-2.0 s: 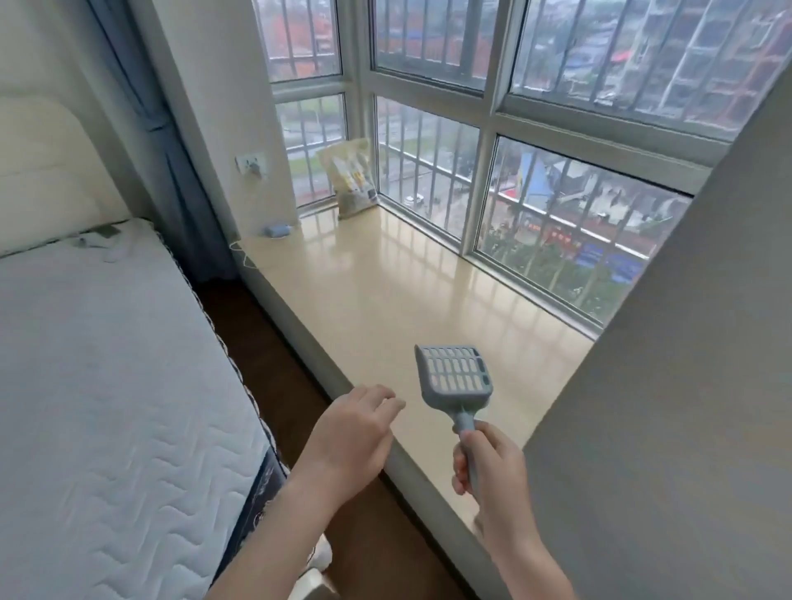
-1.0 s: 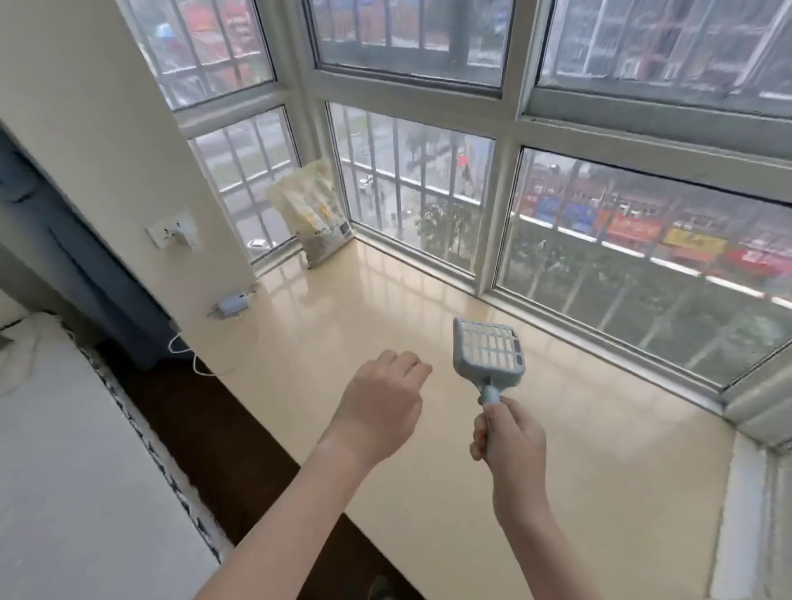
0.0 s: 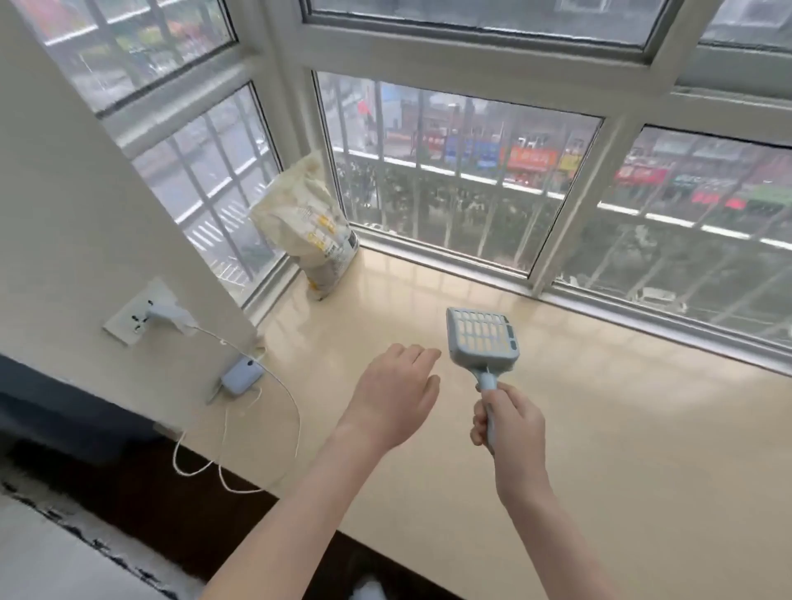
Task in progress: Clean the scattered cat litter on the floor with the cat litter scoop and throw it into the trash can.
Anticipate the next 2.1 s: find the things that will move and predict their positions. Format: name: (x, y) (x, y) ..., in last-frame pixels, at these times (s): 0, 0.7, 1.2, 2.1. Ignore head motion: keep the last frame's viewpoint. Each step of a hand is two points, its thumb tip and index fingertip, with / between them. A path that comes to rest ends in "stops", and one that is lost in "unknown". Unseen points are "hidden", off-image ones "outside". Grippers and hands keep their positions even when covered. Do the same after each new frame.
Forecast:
light blue cat litter scoop: (483, 354) (396, 247) (370, 242) (379, 269)
left hand: (431, 376)/(430, 364) (378, 249)/(375, 238) (366, 243)/(363, 234) (370, 267)/(367, 264)
right hand: (485, 398)/(475, 397) (395, 275)/(386, 277) (365, 262)/(374, 248) (367, 284)/(372, 282)

